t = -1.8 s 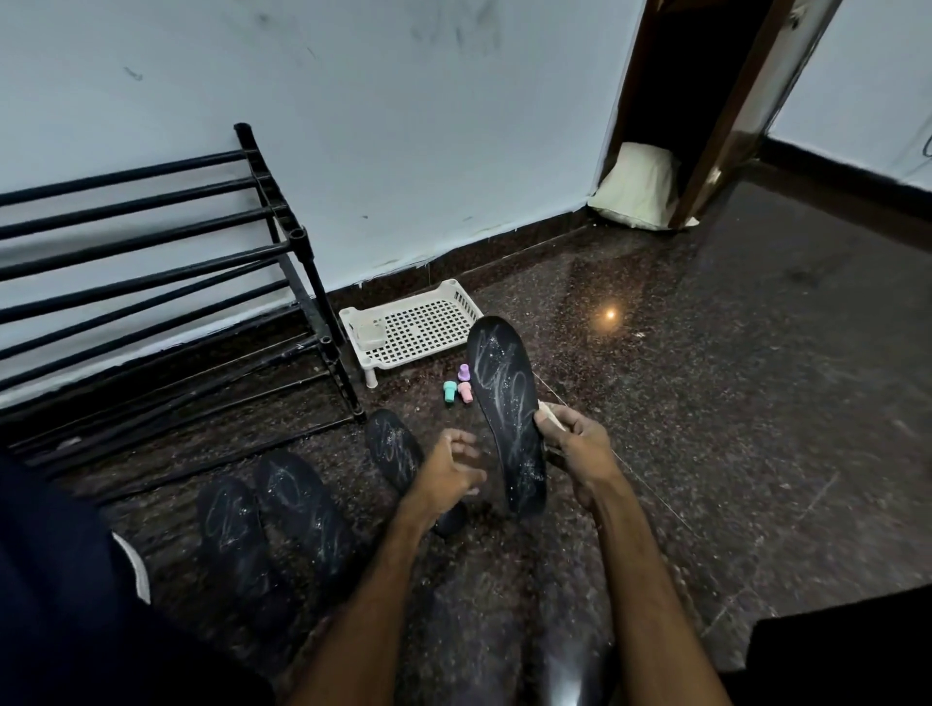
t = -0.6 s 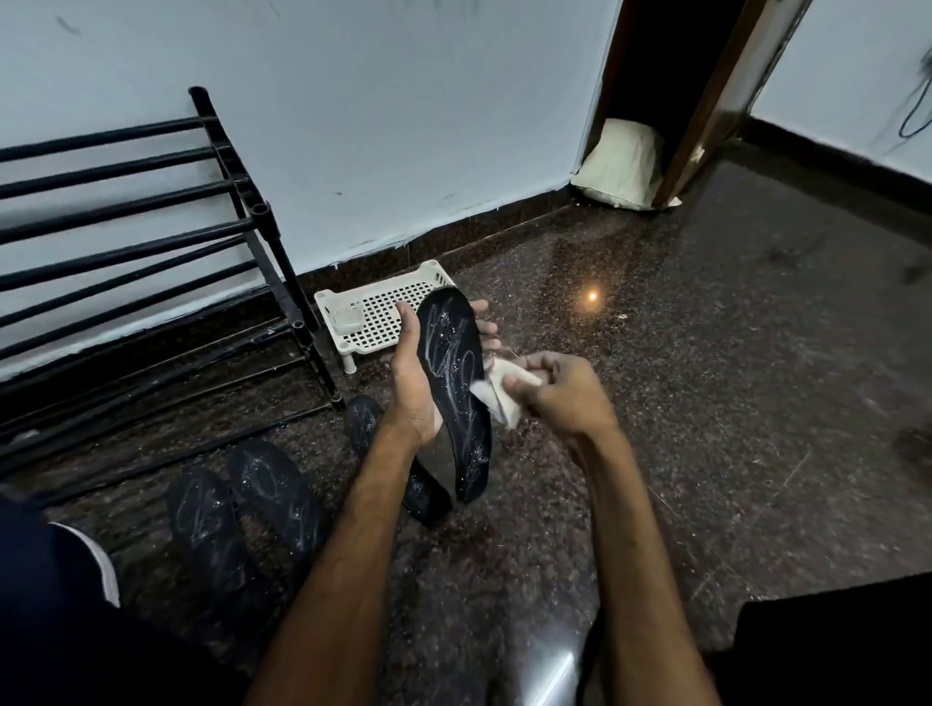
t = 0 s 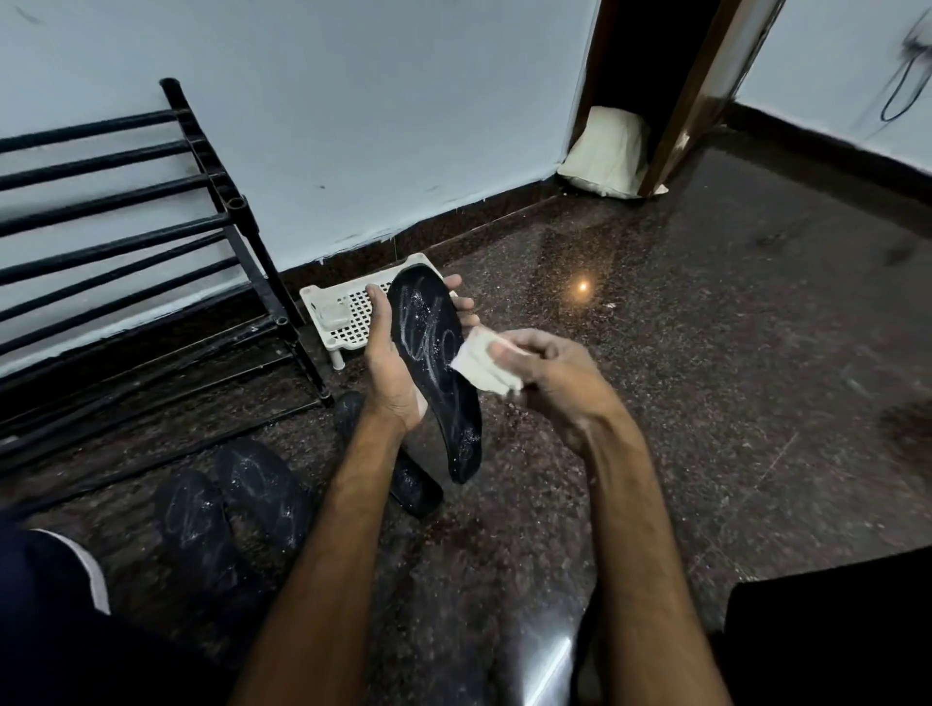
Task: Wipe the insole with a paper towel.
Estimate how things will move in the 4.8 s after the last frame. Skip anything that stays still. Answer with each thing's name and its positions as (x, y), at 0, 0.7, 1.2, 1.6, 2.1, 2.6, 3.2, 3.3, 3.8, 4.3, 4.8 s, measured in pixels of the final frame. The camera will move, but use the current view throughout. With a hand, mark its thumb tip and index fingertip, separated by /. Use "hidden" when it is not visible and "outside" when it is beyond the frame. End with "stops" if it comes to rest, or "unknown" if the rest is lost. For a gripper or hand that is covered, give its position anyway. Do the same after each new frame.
black insole: (437, 368) (427, 364) (470, 396) (457, 376) (436, 360) (428, 359) (473, 404) (470, 406) (470, 401) (447, 401) (466, 451)
white paper towel: (485, 362) (520, 460) (517, 340) (505, 386) (486, 468) (525, 538) (525, 360) (524, 352) (489, 395) (524, 481) (474, 362)
left hand: (384, 285)/(466, 293) (361, 288)/(448, 285) (438, 302)/(499, 323) (406, 297)/(475, 300) (367, 288)/(447, 277) (355, 293)/(437, 282) (433, 313)/(494, 327) (439, 314)/(498, 328) (439, 308)/(497, 323) (382, 303)/(464, 308) (428, 337)/(487, 343)
right hand: (495, 360)/(495, 352) (524, 453)/(528, 451) (516, 330)/(524, 320) (507, 385)/(511, 379) (493, 473)/(496, 469) (519, 506)/(521, 508) (529, 352)/(534, 341) (523, 341)/(528, 332) (501, 399)/(502, 395) (526, 471)/(528, 471) (474, 364)/(474, 351)

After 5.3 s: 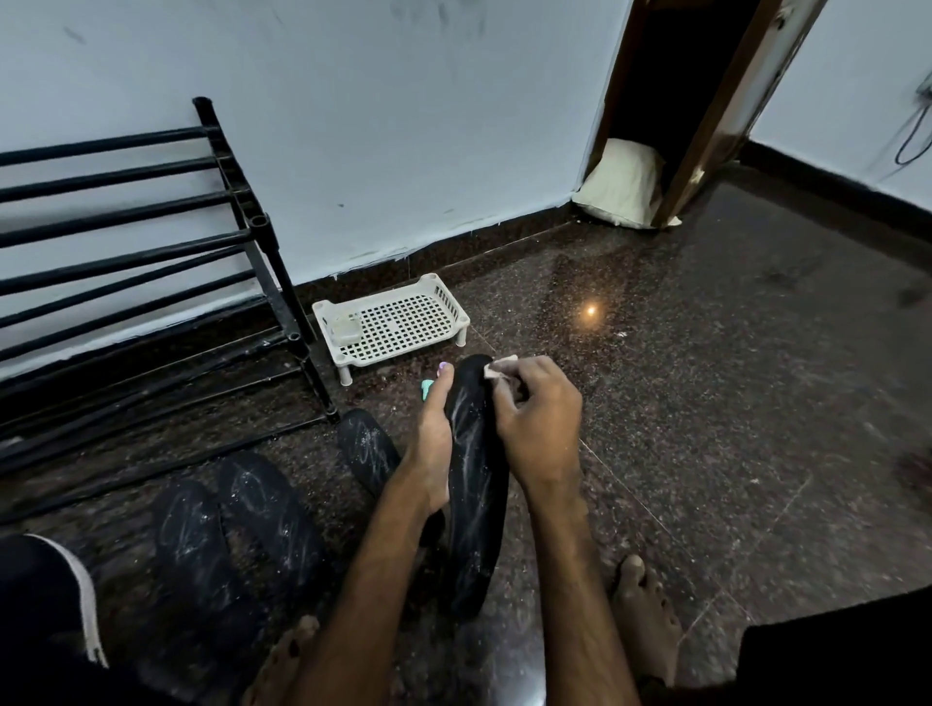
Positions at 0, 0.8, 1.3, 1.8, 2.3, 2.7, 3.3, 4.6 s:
black insole: (476, 482) (472, 483) (466, 476) (473, 479) (463, 479) (467, 479) (459, 474) (467, 478)
white paper towel: (499, 368) (467, 354) (470, 382) (471, 356) (459, 379) (476, 370) (454, 374) (442, 388)
left hand: (451, 369)/(514, 383) (450, 363)/(507, 371) (434, 363)/(496, 374) (446, 366)/(500, 374) (435, 366)/(496, 375) (436, 365)/(495, 373) (428, 359)/(488, 366) (434, 366)/(492, 372)
right hand: (500, 374)/(498, 364) (469, 362)/(468, 351) (477, 382)/(466, 374) (475, 355)/(473, 344) (468, 382)/(455, 375) (486, 369)/(475, 362) (464, 379)/(453, 370) (454, 385)/(443, 379)

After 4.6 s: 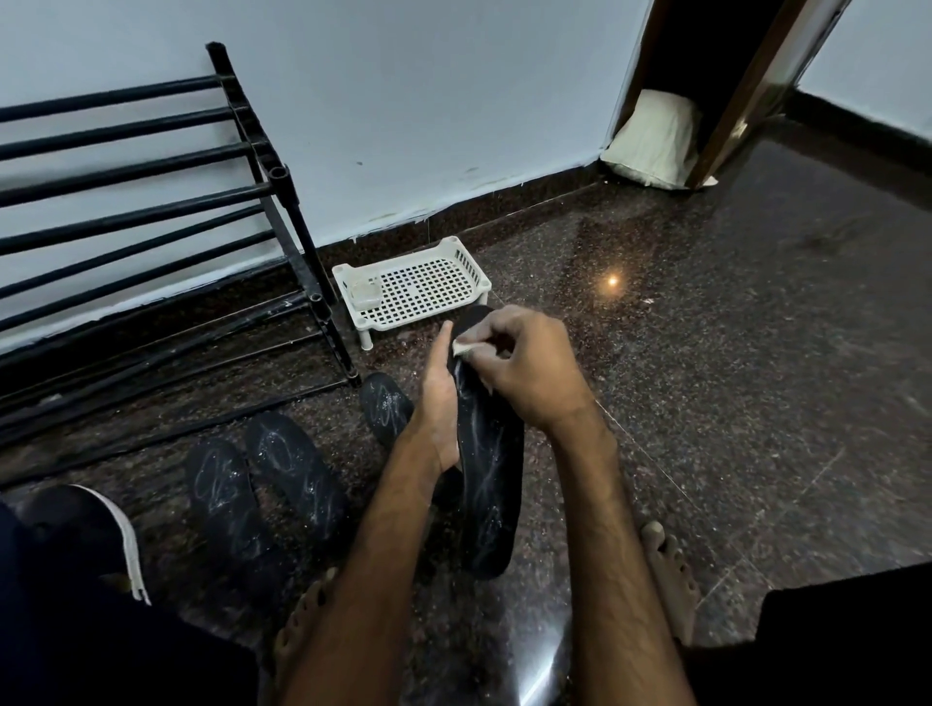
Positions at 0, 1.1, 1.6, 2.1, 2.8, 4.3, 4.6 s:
black insole: (491, 440) (479, 437) (486, 436) (478, 443) (473, 438) (484, 423) (487, 409)
white paper towel: (466, 348) (479, 358) (494, 318) (461, 363) (477, 362) (547, 320) (539, 305)
right hand: (478, 345)/(468, 339) (487, 353)/(474, 348) (498, 318)/(495, 308) (465, 360)/(459, 357) (482, 355)/(472, 355) (533, 323)/(533, 313) (539, 314)/(541, 299)

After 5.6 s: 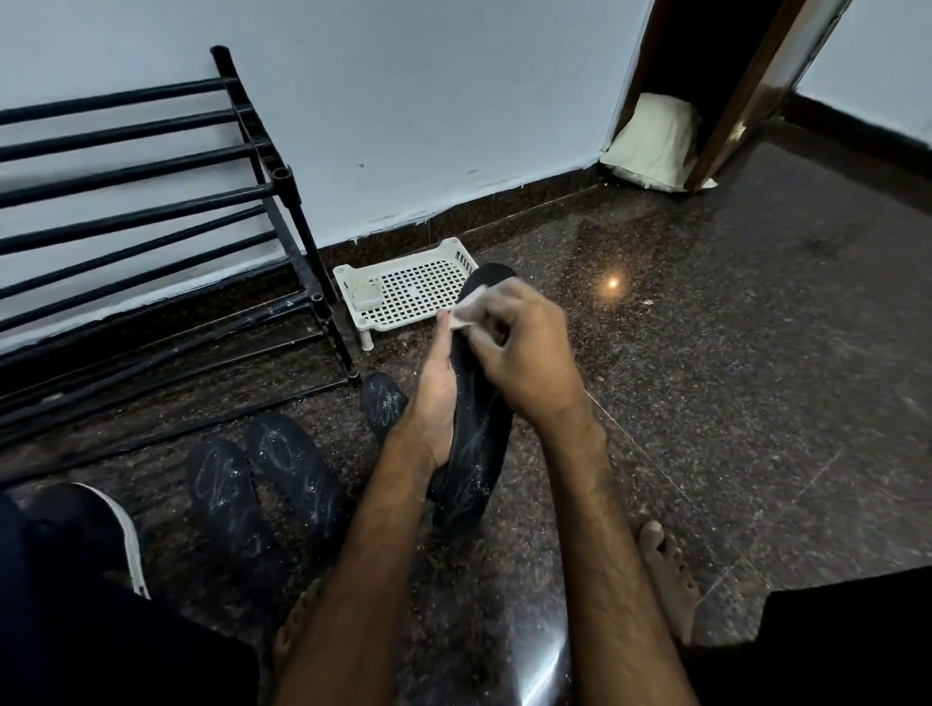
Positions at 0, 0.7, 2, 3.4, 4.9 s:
white paper towel: (466, 310) (496, 305) (498, 364) (498, 358) (539, 355)
left hand: (453, 314)/(518, 325) (460, 322)/(526, 336) (457, 336)/(524, 357) (453, 319)/(527, 342) (449, 311)/(535, 334)
right hand: (473, 323)/(464, 315) (501, 307)/(496, 297) (508, 368)/(493, 368) (500, 353)/(498, 347) (534, 323)/(537, 329)

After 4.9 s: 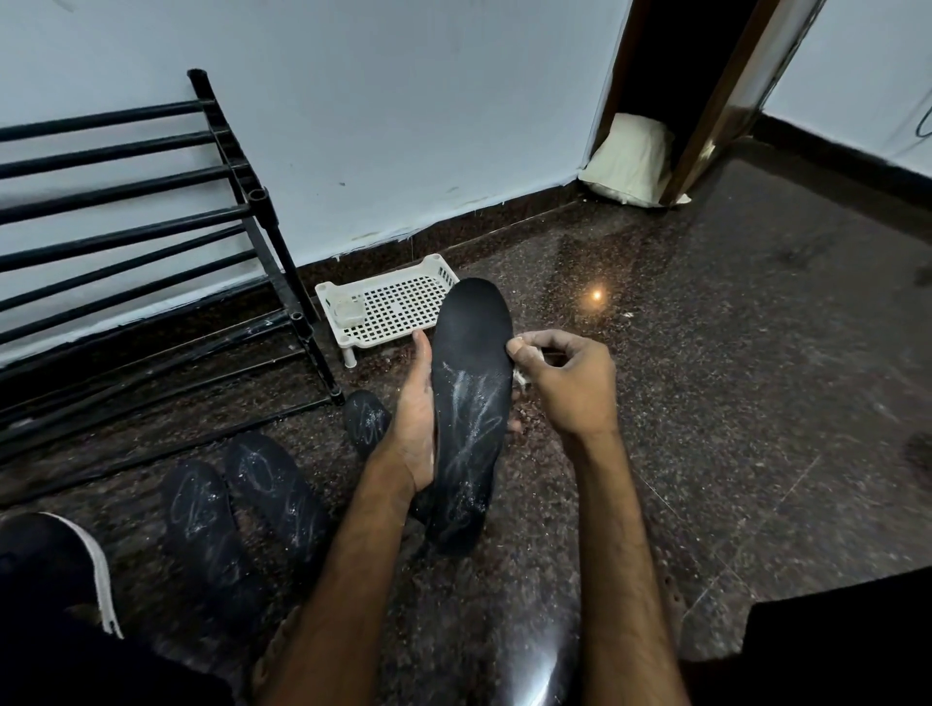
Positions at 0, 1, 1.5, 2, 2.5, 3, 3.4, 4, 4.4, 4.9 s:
black insole: (470, 412) (461, 371) (461, 366) (449, 363) (454, 362) (455, 365) (461, 364) (455, 358) (457, 365) (454, 381)
white paper towel: (518, 371) (444, 309) (461, 290) (467, 311) (465, 286) (501, 302) (483, 293) (469, 306) (475, 287) (527, 303)
left hand: (428, 330)/(513, 350) (431, 306)/(499, 309) (429, 306)/(495, 313) (417, 301)/(493, 317) (428, 299)/(497, 312) (424, 297)/(500, 325) (432, 299)/(505, 321) (429, 290)/(496, 312) (431, 292)/(493, 324) (424, 304)/(493, 340)
right hand: (513, 340)/(516, 345) (447, 311)/(442, 296) (463, 291)/(456, 279) (463, 310)/(456, 295) (465, 292)/(458, 276) (501, 305)/(496, 291) (482, 294)/(474, 281) (471, 310)/(464, 294) (478, 296)/(471, 275) (525, 299)/(529, 277)

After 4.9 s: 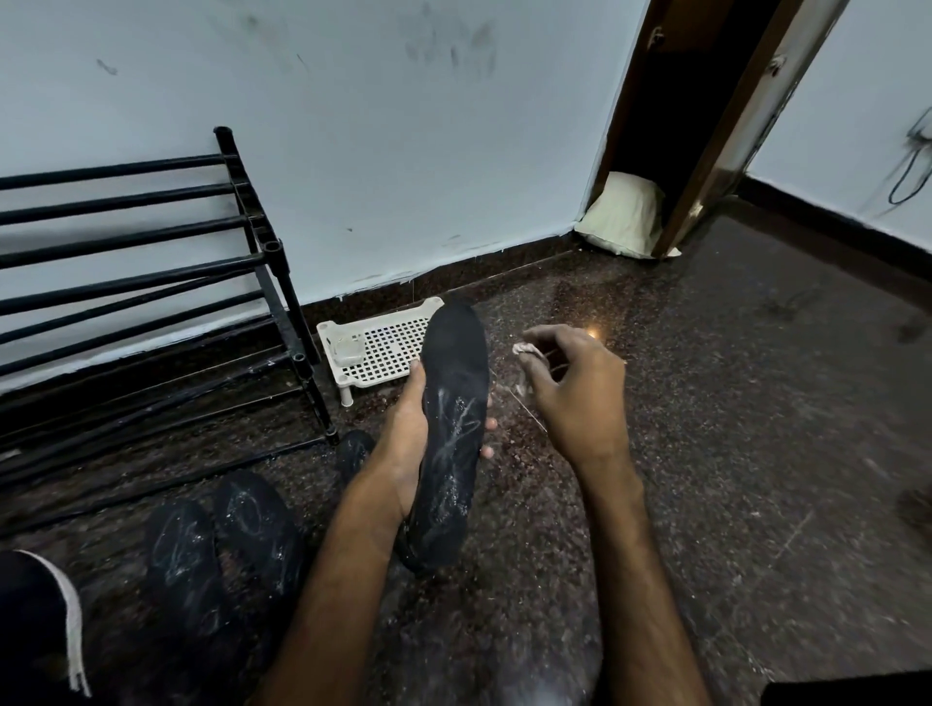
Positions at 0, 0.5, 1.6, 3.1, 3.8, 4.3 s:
white paper towel: (526, 358) (523, 388) (504, 396) (530, 405) (546, 389) (535, 415)
left hand: (426, 355)/(492, 391) (425, 361)/(494, 394) (517, 419)/(509, 407) (486, 384)/(501, 400) (439, 366)/(508, 401) (421, 359)/(491, 391)
right hand: (524, 354)/(528, 333) (525, 371)/(532, 381) (507, 385)/(520, 391) (534, 392)/(530, 396) (545, 400)/(542, 382) (545, 422)/(533, 409)

